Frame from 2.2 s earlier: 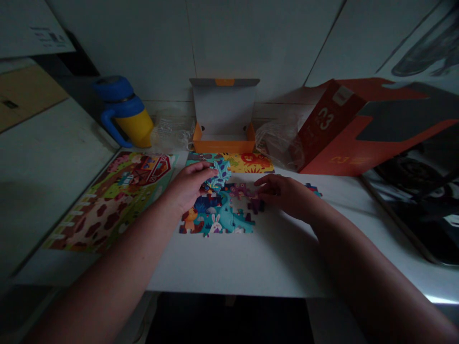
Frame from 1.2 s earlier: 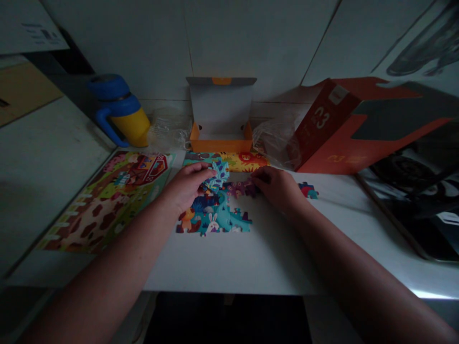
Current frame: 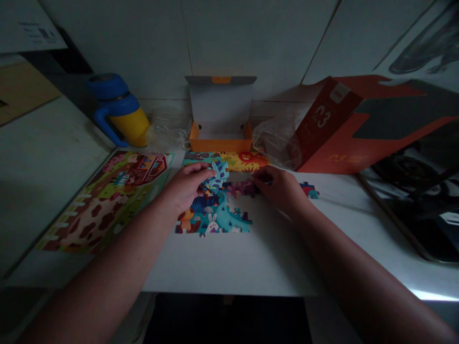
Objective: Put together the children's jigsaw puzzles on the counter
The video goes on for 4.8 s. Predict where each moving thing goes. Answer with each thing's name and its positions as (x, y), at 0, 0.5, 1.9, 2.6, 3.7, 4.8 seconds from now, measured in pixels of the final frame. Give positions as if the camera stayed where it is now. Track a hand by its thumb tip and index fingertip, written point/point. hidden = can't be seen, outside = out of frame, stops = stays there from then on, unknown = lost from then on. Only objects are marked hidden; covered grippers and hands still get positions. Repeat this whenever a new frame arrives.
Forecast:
purple puzzle piece: (252, 187) (251, 189) (251, 189) (251, 192) (255, 196) (251, 204)
stack of puzzle pieces: (217, 174) (214, 172) (215, 171) (227, 176) (222, 175) (220, 175)
left hand: (218, 172)/(212, 169) (215, 169)/(208, 167) (216, 169)/(211, 166) (226, 173)/(225, 167) (220, 170)/(219, 165) (220, 170)/(219, 164)
right hand: (257, 182)/(254, 178) (291, 160)/(286, 158) (256, 192)/(256, 178) (251, 200)/(255, 184) (257, 194)/(252, 186) (255, 198)/(253, 200)

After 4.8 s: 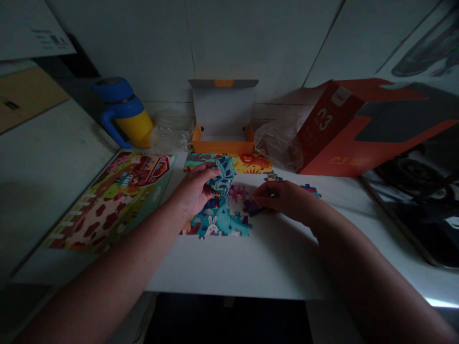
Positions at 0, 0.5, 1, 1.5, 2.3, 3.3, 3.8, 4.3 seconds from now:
stack of puzzle pieces: (222, 177) (223, 177) (223, 177) (223, 177) (223, 177) (232, 184) (230, 187) (221, 182)
teal leaf-pattern puzzle piece: hidden hidden hidden hidden hidden hidden (264, 180) (287, 199)
left hand: (222, 172)/(221, 166) (222, 172)/(220, 168) (222, 171)/(220, 168) (222, 171)/(219, 168) (222, 172)/(220, 168) (235, 183)/(229, 178) (234, 180)/(230, 174) (227, 173)/(221, 169)
right hand: (257, 200)/(255, 201) (258, 197)/(254, 196) (257, 210)/(255, 197) (258, 216)/(253, 201) (256, 217)/(255, 204) (260, 183)/(259, 178) (268, 177)/(270, 178) (289, 191)/(290, 192)

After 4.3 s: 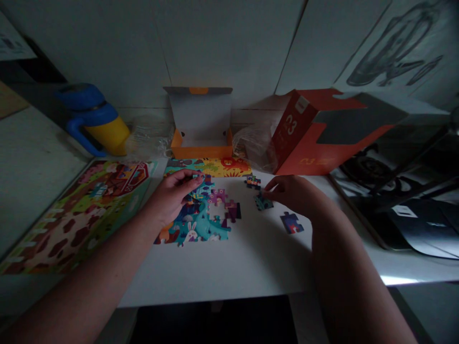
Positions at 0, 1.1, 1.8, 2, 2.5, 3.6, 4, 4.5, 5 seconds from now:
stack of puzzle pieces: (199, 188) (206, 190) (212, 198) (209, 199) (207, 193) (207, 192) (207, 192) (206, 193) (210, 191)
teal leaf-pattern puzzle piece: hidden (251, 182) (248, 183) (247, 184) (245, 185) (241, 188) (243, 189) hidden hidden
teal and orange puzzle piece: hidden hidden (217, 183) (223, 176) (262, 231) hidden hidden (285, 221) (285, 221)
dark blue puzzle piece: hidden hidden hidden hidden hidden hidden hidden (217, 188) (230, 183)
left hand: (204, 179)/(199, 176) (206, 184)/(204, 179) (220, 196)/(218, 191) (215, 193)/(214, 188) (209, 184)/(207, 181) (208, 183)/(206, 183) (207, 183)/(205, 184) (218, 199)/(217, 182) (220, 201)/(218, 181)
right hand: (265, 193)/(268, 193) (253, 181)/(257, 181) (223, 192)/(228, 193) (236, 179)/(238, 184) (270, 230)/(268, 231) (242, 196)/(238, 193) (251, 194)/(253, 186) (217, 190)/(223, 190) (229, 184)/(236, 189)

